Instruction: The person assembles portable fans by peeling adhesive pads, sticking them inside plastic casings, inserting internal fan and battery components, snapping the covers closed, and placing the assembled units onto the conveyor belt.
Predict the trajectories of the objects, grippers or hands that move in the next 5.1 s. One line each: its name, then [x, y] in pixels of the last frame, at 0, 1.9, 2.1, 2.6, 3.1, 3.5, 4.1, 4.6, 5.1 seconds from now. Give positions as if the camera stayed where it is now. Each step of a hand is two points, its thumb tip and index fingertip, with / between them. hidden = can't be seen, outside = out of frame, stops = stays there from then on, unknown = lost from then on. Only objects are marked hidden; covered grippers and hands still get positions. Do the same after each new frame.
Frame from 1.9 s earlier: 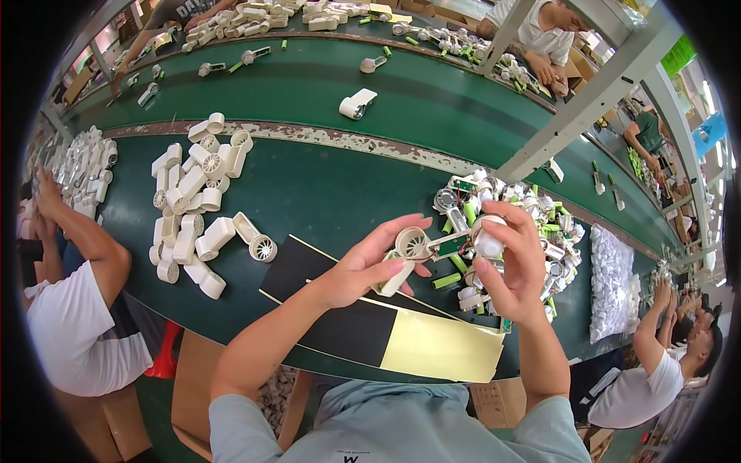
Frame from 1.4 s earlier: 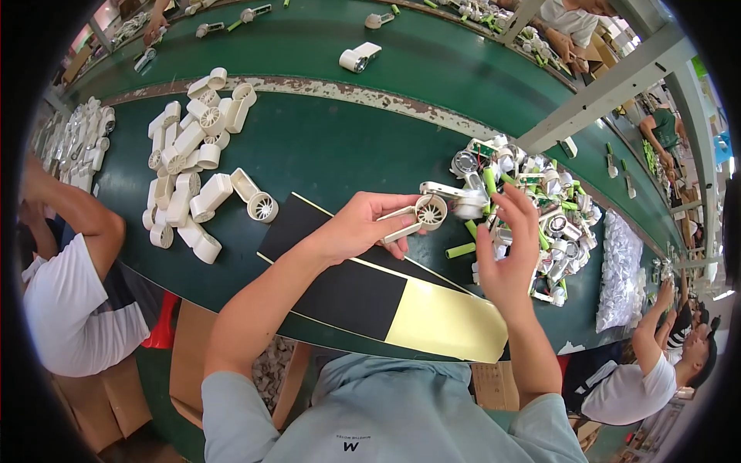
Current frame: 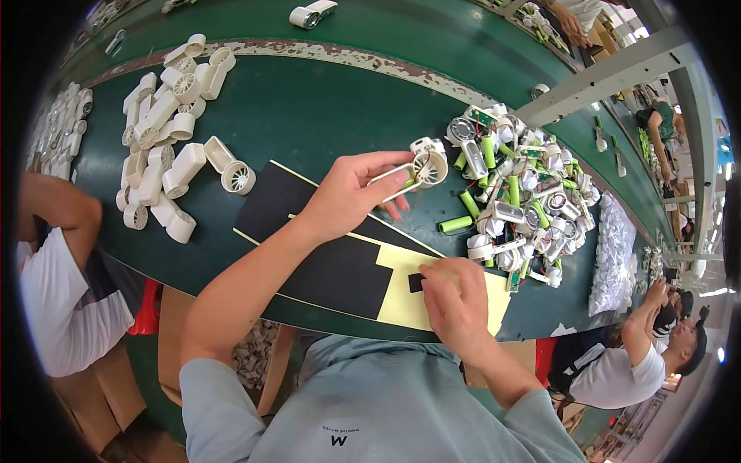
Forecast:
white fan casing: [411, 176] [402, 212] [434, 213] [436, 210] [421, 211] [433, 204] [439, 201] [432, 214] [424, 214]
fan cover with motor and battery: [427, 148] [413, 171] [428, 180] [474, 186] [426, 193] [429, 195] [435, 198] [435, 202] [436, 205]
black adhesive pad: [417, 281] [399, 213] [407, 210] [410, 204] hidden hidden hidden hidden hidden
left hand: [406, 176]/[415, 159] [396, 213]/[426, 201] [391, 212]/[419, 193] [427, 230]/[435, 201] [426, 224]/[428, 208] [425, 219]/[429, 196] [427, 217]/[440, 184] [439, 247]/[437, 191] [420, 190]/[416, 225]
right hand: [431, 286]/[427, 269] [425, 223]/[420, 212] [482, 196]/[476, 161] [501, 198]/[490, 176] [451, 198]/[452, 171] [446, 217]/[445, 178] [461, 188]/[459, 154] [478, 176]/[457, 184] [486, 170]/[455, 160]

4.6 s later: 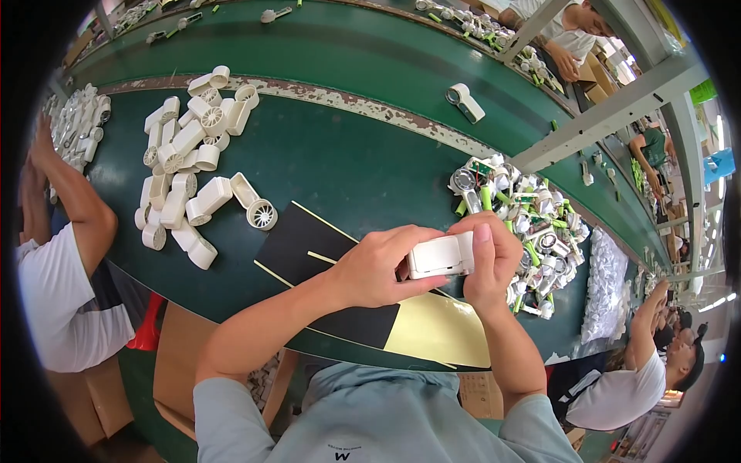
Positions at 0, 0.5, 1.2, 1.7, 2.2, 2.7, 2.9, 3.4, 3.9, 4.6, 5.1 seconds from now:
white fan casing: [442, 258] [437, 258] [457, 279] [465, 275] [456, 114] [466, 81] stops
white fan casing: [254, 201] [254, 201] [254, 201] [254, 201] [254, 201] [293, 178] [312, 167] [302, 140] [406, 234] [414, 230] [420, 251]
fan cover with motor and battery: hidden hidden [544, 128] [544, 128] [544, 128] [533, 120] [529, 117] [518, 110] [464, 230] [476, 242] [454, 209]
left hand: [442, 284]/[442, 236] [427, 235]/[422, 265] [440, 294]/[441, 257] [437, 291]/[437, 256] [376, 184]/[369, 151] [315, 167]/[296, 139] [336, 157]/[331, 112] [319, 146]/[309, 117] [391, 190]/[398, 206] [415, 214]/[413, 217] [423, 243]/[426, 246]
right hand: [477, 224]/[458, 231] [484, 219]/[457, 209] [502, 254]/[468, 253] [493, 249]/[460, 248] [447, 124]/[465, 108] [503, 122]/[513, 115] [499, 123]/[511, 112] [529, 120]/[533, 96] [476, 256]/[508, 218] [483, 265]/[477, 247] [470, 228]/[462, 221]

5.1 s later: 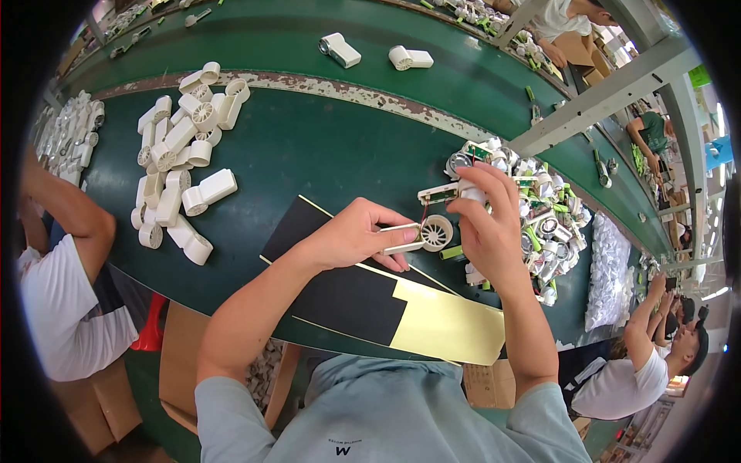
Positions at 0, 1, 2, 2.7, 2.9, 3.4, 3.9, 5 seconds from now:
white fan casing: [417, 236] [418, 222] [419, 226] [403, 227] [401, 225] [424, 207] [412, 206] [424, 228]
fan cover with motor and battery: [452, 192] [436, 190] [438, 193] [438, 191] [435, 190] [430, 186] [457, 186] [426, 221]
black adhesive pad: hidden [411, 313] [423, 312] [404, 227] [403, 224] [407, 206] [394, 202] hidden
left hand: [420, 228]/[424, 232] [414, 223]/[418, 212] [406, 223]/[418, 214] [398, 223]/[421, 212] [400, 225]/[422, 213] [400, 205]/[420, 194] [403, 215]/[418, 195] [421, 236]/[429, 204]
right hand: [468, 211]/[459, 205] [422, 316]/[420, 307] [436, 322]/[423, 312] [424, 234]/[419, 223] [422, 230]/[418, 221] [484, 188]/[483, 162] [476, 191]/[456, 180] [465, 177]/[425, 197]

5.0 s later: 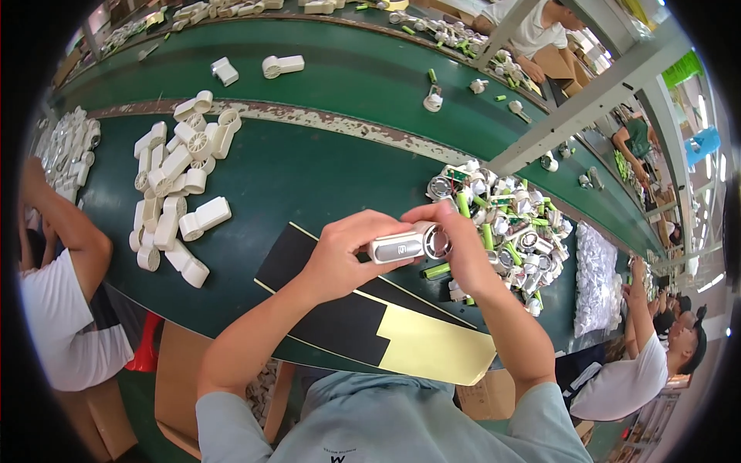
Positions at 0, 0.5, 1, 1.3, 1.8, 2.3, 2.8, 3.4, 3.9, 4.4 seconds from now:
white fan casing: [406, 251] [410, 246] [409, 250] [408, 268] [415, 266] [402, 229] [417, 111] [446, 109] stops
white fan casing: [225, 133] [225, 133] [225, 133] [225, 133] [225, 133] [225, 133] [225, 133] [243, 133] [266, 151] [380, 224]
fan cover with motor and battery: [433, 98] [433, 98] [433, 98] [433, 98] [433, 98] [433, 98] [433, 98] [397, 100] [376, 101] [452, 233]
left hand: [406, 259]/[411, 228] [413, 264]/[413, 226] [415, 272]/[410, 244] [399, 236]/[415, 284] [421, 288]/[415, 247] [398, 258]/[384, 218] [322, 173]/[299, 136] [278, 167]/[258, 138] [276, 167]/[258, 150] [373, 200]/[389, 230]
right hand: [445, 203]/[409, 222] [436, 210]/[417, 222] [434, 209]/[418, 231] [431, 247]/[421, 236] [459, 239]/[436, 243] [413, 222]/[410, 207] [427, 126]/[441, 109] [353, 101]/[355, 77] [390, 122]/[397, 111] [456, 258]/[457, 227]

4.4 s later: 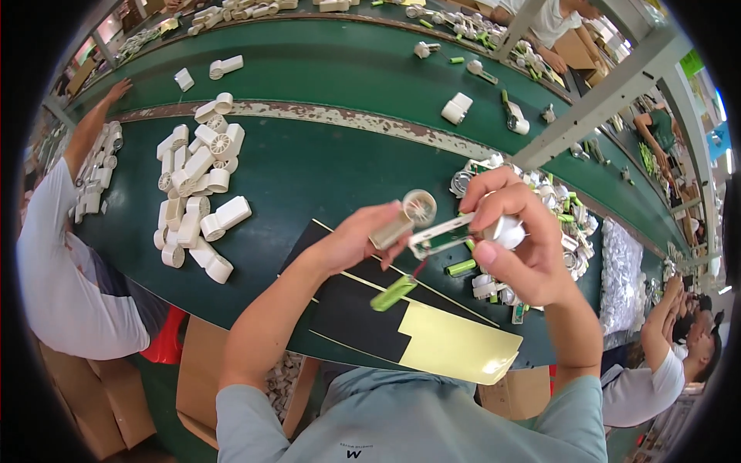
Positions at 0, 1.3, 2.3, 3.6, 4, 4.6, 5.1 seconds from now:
white fan casing: [402, 221] [426, 235] [419, 235] [400, 246] [423, 236] [415, 246] [409, 239]
fan cover with motor and battery: [465, 234] [425, 220] [414, 215] [411, 219] [409, 220] [363, 232] [376, 235]
black adhesive pad: hidden hidden [425, 337] [401, 245] [412, 236] [409, 244] hidden
left hand: [395, 197]/[413, 228] [419, 248]/[429, 224] [409, 233]/[430, 217] [403, 248]/[433, 234] [402, 243]/[433, 217] [431, 255]/[429, 239] [427, 241]/[420, 236]
right hand: [475, 258]/[476, 225] [406, 347]/[405, 334] [431, 347]/[430, 327] [419, 247]/[415, 242] [480, 194]/[467, 179] [455, 220]/[453, 197] [442, 234]/[439, 209]

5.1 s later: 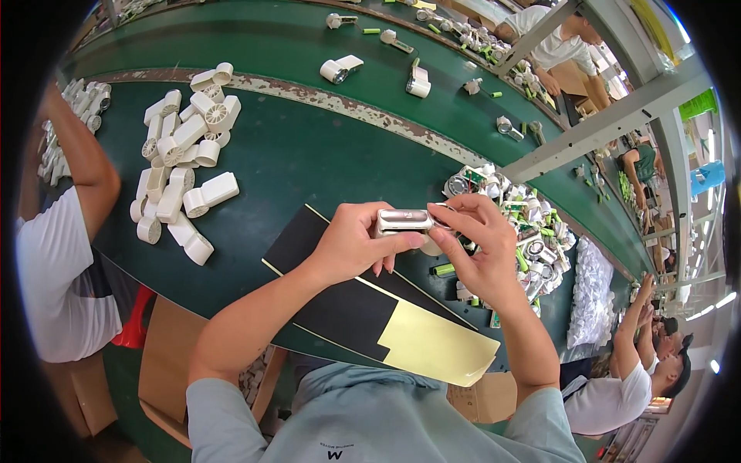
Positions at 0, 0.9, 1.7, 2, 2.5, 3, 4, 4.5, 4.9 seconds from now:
white fan casing: [412, 233] [408, 219] [420, 241] [419, 235] [438, 251] [439, 256] [487, 95] stops
white fan casing: [228, 113] [228, 113] [228, 113] [228, 113] [228, 113] [228, 113] [223, 109] [233, 105] [277, 114]
fan cover with motor and battery: [508, 127] [508, 127] [508, 127] [508, 127] [508, 127] [508, 127] [442, 86] [438, 115] [473, 195]
left hand: [421, 237]/[412, 232] [407, 218]/[408, 205] [426, 265]/[425, 227] [420, 249]/[415, 241] [425, 275]/[427, 232] [430, 277]/[426, 238] [240, 137]/[229, 103] [262, 129]/[236, 93] [273, 130]/[262, 102]
right hand: [438, 231]/[437, 206] [431, 236]/[427, 204] [440, 200]/[433, 220] [445, 189]/[428, 198] [467, 225]/[451, 228] [466, 227]/[448, 228] [446, 98]/[450, 77] [434, 126]/[433, 110] [477, 216]/[479, 180]

